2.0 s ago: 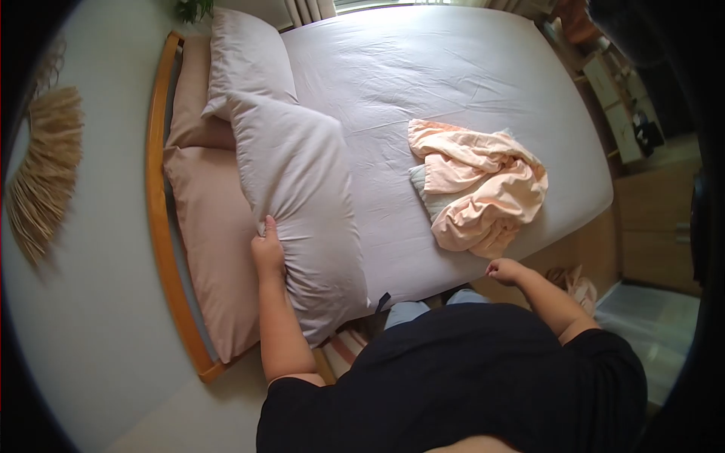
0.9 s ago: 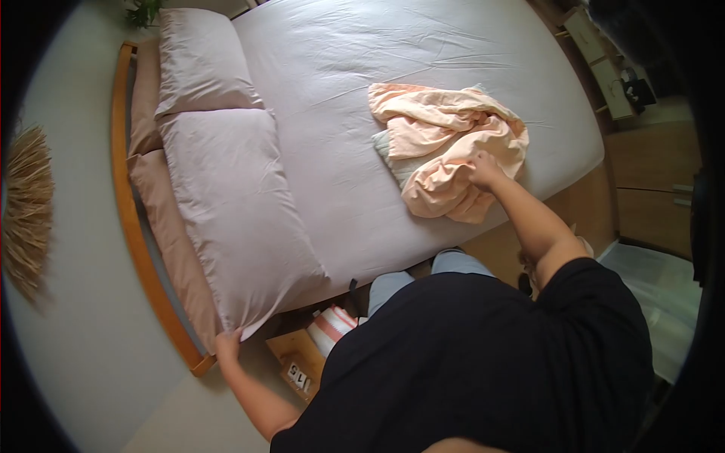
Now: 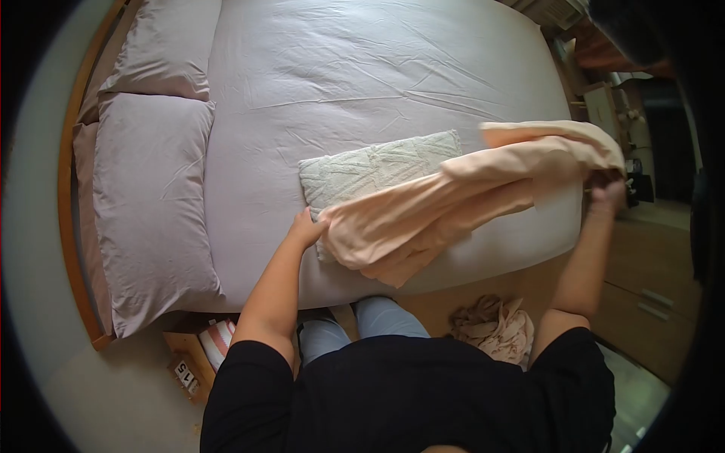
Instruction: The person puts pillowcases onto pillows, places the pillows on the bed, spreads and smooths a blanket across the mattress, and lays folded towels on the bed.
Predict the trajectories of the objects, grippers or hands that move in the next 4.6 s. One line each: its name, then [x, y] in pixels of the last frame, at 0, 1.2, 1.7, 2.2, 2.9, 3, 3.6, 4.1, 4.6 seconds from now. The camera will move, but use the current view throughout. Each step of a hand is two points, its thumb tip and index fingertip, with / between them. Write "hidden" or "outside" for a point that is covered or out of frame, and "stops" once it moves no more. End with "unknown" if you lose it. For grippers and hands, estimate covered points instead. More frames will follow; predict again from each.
peach sheet: [464, 193] [434, 178] stops
cream textured cushion: [374, 172] [215, 91] [210, 16] [206, 18] [216, 25] stops
left hand: [329, 222]/[306, 208] [67, 169]/[55, 169] [67, 179]/[56, 181] [67, 180]/[56, 182] [66, 184]/[55, 184] [67, 187]/[54, 187] [295, 388]/[294, 383] [310, 359]/[303, 357] [312, 334]/[307, 339]
right hand: [610, 162]/[605, 153] [178, 63]/[196, 56] [175, 12]/outside [190, 20]/[195, 13] [184, 170]/[190, 149] [238, 263]/[237, 243] [332, 309]/[321, 296] [306, 319]/[288, 306] [305, 298]/[285, 286]

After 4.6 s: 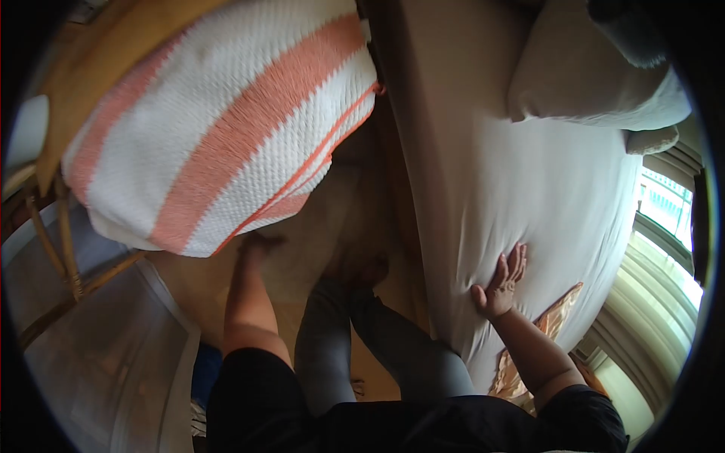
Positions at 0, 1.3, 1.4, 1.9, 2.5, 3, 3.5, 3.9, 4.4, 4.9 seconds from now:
peach sheet: [549, 328] [549, 328] [549, 328] [549, 328] [549, 328] [549, 328] [525, 356] [527, 358] [558, 428] [545, 448]
cream textured cushion: [312, 232] hidden [693, 269] [670, 185] [660, 262] stops
right hand: [472, 284]/[501, 252] [618, 412]/[631, 397] [576, 430]/[586, 416] outside outside outside outside [477, 452]/[478, 445] [552, 445]/[555, 443] [537, 442]/[536, 440]

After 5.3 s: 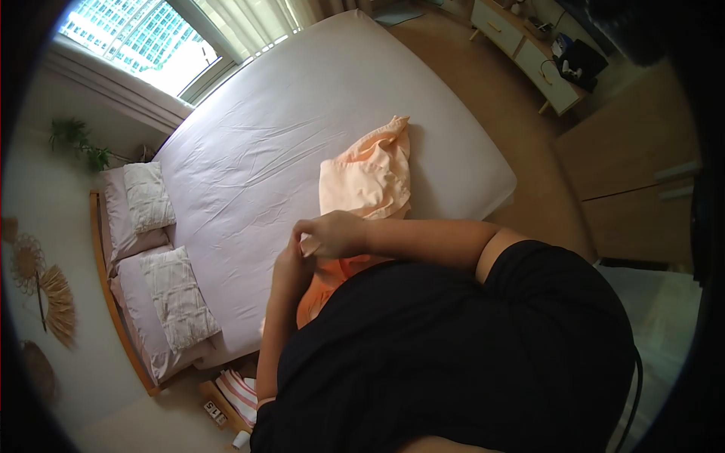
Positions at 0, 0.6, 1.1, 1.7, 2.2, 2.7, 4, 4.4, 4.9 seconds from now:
peach sheet: [360, 198] [336, 243] [356, 245] [375, 239] [366, 244] [347, 222] [185, 185] [252, 222] [276, 259]
left hand: [317, 254]/[297, 226] [250, 310]/[247, 296] [356, 261]/[356, 247] [346, 274]/[339, 269] [332, 268]/[331, 263] [338, 288]/[339, 285] [92, 342]/[76, 335] [140, 347]/[120, 335] [171, 359]/[155, 343]
right hand: [311, 251]/[307, 240] [411, 152]/[405, 150] [377, 257]/[337, 214] [368, 256]/[365, 261] [334, 259]/[332, 258] [273, 162]/[268, 159] unknown

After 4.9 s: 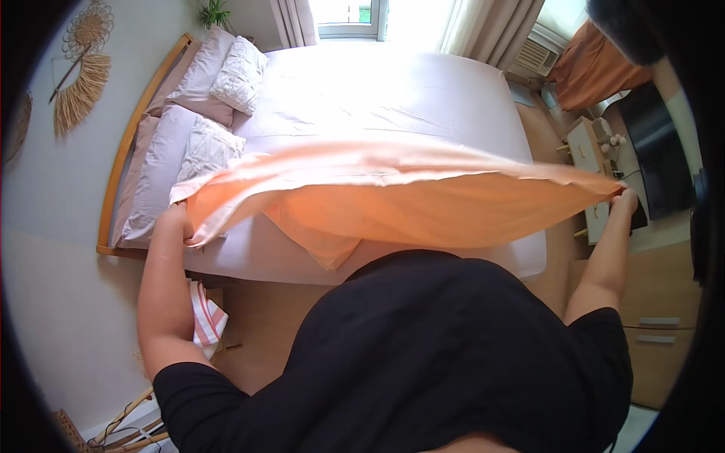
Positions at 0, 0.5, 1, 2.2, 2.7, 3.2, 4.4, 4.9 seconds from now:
peach sheet: [385, 198] [360, 215] [383, 210] [413, 214] [532, 11] [614, 13] [514, 190] [472, 214]
left hand: [187, 219]/[181, 189] [152, 205]/[155, 192] [208, 262]/[214, 252] [278, 285]/[277, 287] unknown
right hand: [626, 181]/[624, 180] [633, 194]/[631, 197] [568, 261]/[563, 254] [515, 338]/[517, 342] unknown

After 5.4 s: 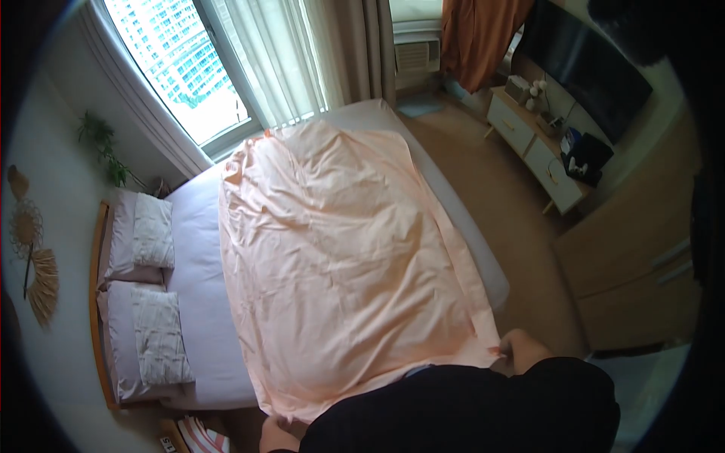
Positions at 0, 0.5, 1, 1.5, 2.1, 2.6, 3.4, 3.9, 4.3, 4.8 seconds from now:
peach sheet: [346, 266] [269, 43] outside [400, 305] [327, 358] [328, 356] [372, 309] [405, 279] [332, 243] [332, 243]

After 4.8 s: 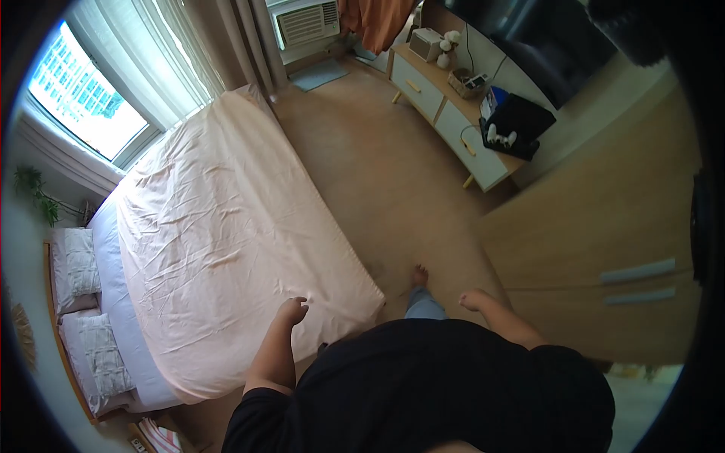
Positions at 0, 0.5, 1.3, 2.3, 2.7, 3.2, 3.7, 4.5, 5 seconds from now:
peach sheet: [232, 255] [232, 255] [232, 255] [232, 255] [210, 142] [220, 125] [221, 121] [206, 93] [199, 95]
left hand: [308, 307]/[306, 301] [383, 230]/[378, 228] [277, 86]/[275, 88] [256, 92]/[259, 98] [252, 109]/[255, 112] [242, 98]/[247, 102] [239, 95]/[240, 96] [223, 55]/[223, 56] [221, 55]/[221, 59]
right hand: [460, 302]/[461, 302] [484, 177]/[483, 178] [438, 91]/[441, 96] [238, 49]/[240, 54] [218, 93]/[220, 96] [213, 94]/[216, 94] [211, 91]/[213, 94] [213, 70]/[217, 77] [206, 73]/[212, 78]

